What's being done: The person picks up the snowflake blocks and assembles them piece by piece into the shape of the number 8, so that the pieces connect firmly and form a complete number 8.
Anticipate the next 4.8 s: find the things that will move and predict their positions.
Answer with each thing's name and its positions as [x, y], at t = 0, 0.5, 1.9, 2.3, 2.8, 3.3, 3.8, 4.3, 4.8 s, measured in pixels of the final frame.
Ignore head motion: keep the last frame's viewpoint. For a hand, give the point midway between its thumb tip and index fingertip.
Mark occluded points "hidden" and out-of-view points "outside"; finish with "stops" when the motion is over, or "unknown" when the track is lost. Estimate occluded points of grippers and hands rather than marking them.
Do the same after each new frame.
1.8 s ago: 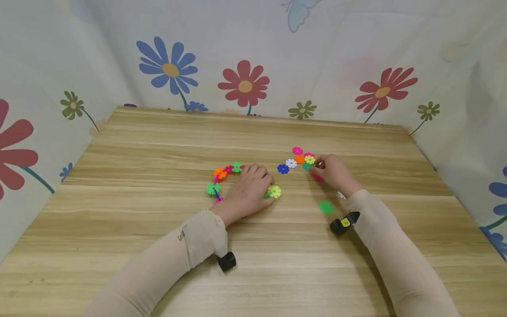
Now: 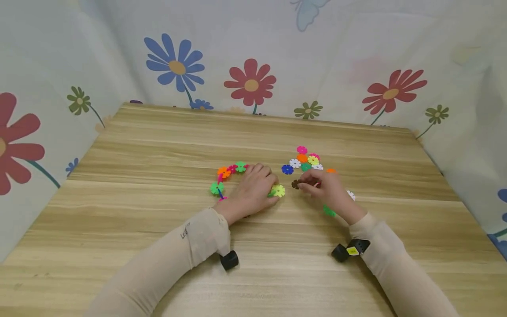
multicolored ring of snowflake blocks: [243, 191] [243, 191] [246, 203] stops
brown snowflake block: [296, 184] [290, 188] [287, 180] stops
left hand: [273, 190] [273, 189] [283, 182] stops
right hand: [294, 184] [284, 190] [284, 179] [296, 172] [314, 176] [320, 177] [320, 175] [324, 173] [316, 177]

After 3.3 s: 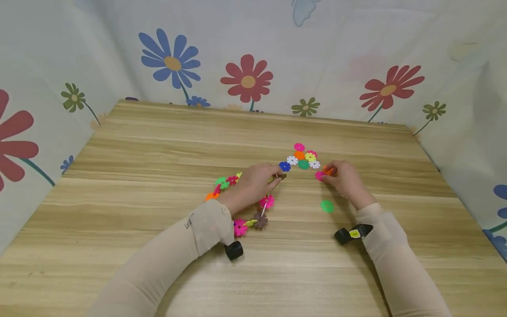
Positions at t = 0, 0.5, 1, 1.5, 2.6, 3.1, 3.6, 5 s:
pink snowflake block: [320, 175] [320, 176] [321, 176] [318, 178] [320, 178] [317, 177] [299, 178] [290, 178]
right hand: [317, 175] [317, 172] [321, 171] [312, 174] [312, 177] [311, 175] [294, 175] [286, 175]

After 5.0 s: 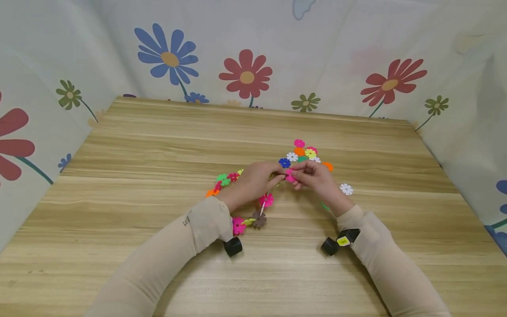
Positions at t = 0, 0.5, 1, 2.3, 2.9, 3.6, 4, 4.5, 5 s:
multicolored ring of snowflake blocks: [239, 199] [239, 199] [243, 199] [233, 205] stops
pink snowflake block: [290, 175] [292, 181] [292, 176] [281, 179] stops
orange snowflake block: [328, 166] [328, 166] [328, 166] [328, 166] [328, 166] [326, 167] [325, 166] [322, 168] [309, 168]
left hand: [280, 177] [277, 176] [269, 181] [279, 181] stops
right hand: [286, 172] [288, 177] [288, 171] [287, 174] [317, 174] [326, 168] [320, 167] [318, 165] [304, 169]

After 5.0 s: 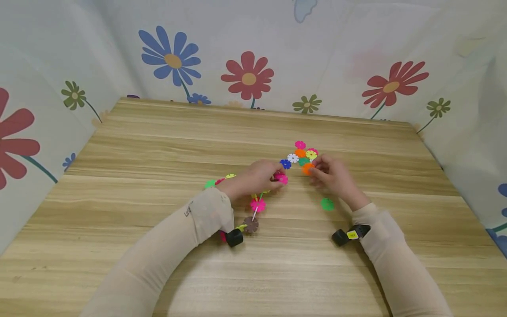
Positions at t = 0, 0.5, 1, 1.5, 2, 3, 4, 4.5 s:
multicolored ring of snowflake blocks: [232, 205] [232, 206] [233, 206] [235, 206] [229, 206] [228, 210] [249, 223] [248, 229]
orange snowflake block: [309, 169] [295, 176] [294, 175] [294, 174] [283, 170] [286, 172] [289, 167] [282, 168]
left hand: [279, 180] [280, 180] [282, 180] [284, 180] [274, 176] [277, 179] [267, 184] [278, 176]
right hand: [305, 170] [291, 176] [291, 176] [291, 173] [309, 184] [280, 175] [282, 168] [278, 168]

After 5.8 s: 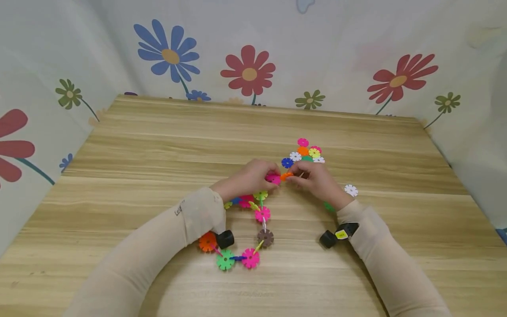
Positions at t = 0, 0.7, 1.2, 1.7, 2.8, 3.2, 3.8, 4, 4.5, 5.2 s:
multicolored ring of snowflake blocks: [237, 231] [240, 232] [243, 228] [244, 226] [245, 228] [246, 229] [247, 228] [249, 229] [255, 231] [262, 242]
pink snowflake block: [273, 179] [274, 178] [269, 168] [267, 166] [268, 169] [268, 168] [268, 169] [271, 171] [274, 174] [268, 180]
orange snowflake block: [286, 176] [285, 176] [279, 167] [278, 166] [279, 168] [279, 169] [279, 167] [280, 168] [281, 168] [274, 170]
teal green snowflake block: [307, 158] [307, 158] [307, 158] [306, 159] [288, 168] [285, 171] [286, 164] [286, 164] [287, 164] [280, 168]
left hand: [274, 181] [276, 181] [273, 169] stops
right hand: [283, 179] [277, 180] [296, 163] [301, 161] [285, 164] [283, 166] [284, 160] [285, 160] [285, 160] [279, 163]

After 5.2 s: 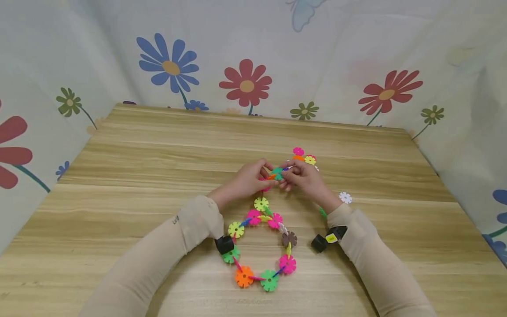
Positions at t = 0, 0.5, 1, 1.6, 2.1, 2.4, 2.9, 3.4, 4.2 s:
multicolored ring of snowflake blocks: [260, 248] [268, 257] [268, 257] [267, 258] [266, 256] [265, 256] [269, 262] stops
brown snowflake block: [262, 195] [261, 201] [259, 202] [260, 202] [259, 201] [259, 202] [258, 206] stops
pink snowflake block: [265, 187] [263, 196] hidden hidden hidden [262, 196] [261, 199] stops
teal green snowflake block: [277, 174] [276, 179] [274, 180] [274, 181] [274, 179] [274, 180] [268, 180] [264, 177] [263, 177]
blue snowflake block: [285, 168] [285, 168] [283, 170] [284, 172] [286, 177] [284, 180] [280, 178] stops
right hand: [276, 170] [278, 171] [279, 170] [282, 169] [284, 177] [282, 180] [278, 180] [295, 169] [306, 169]

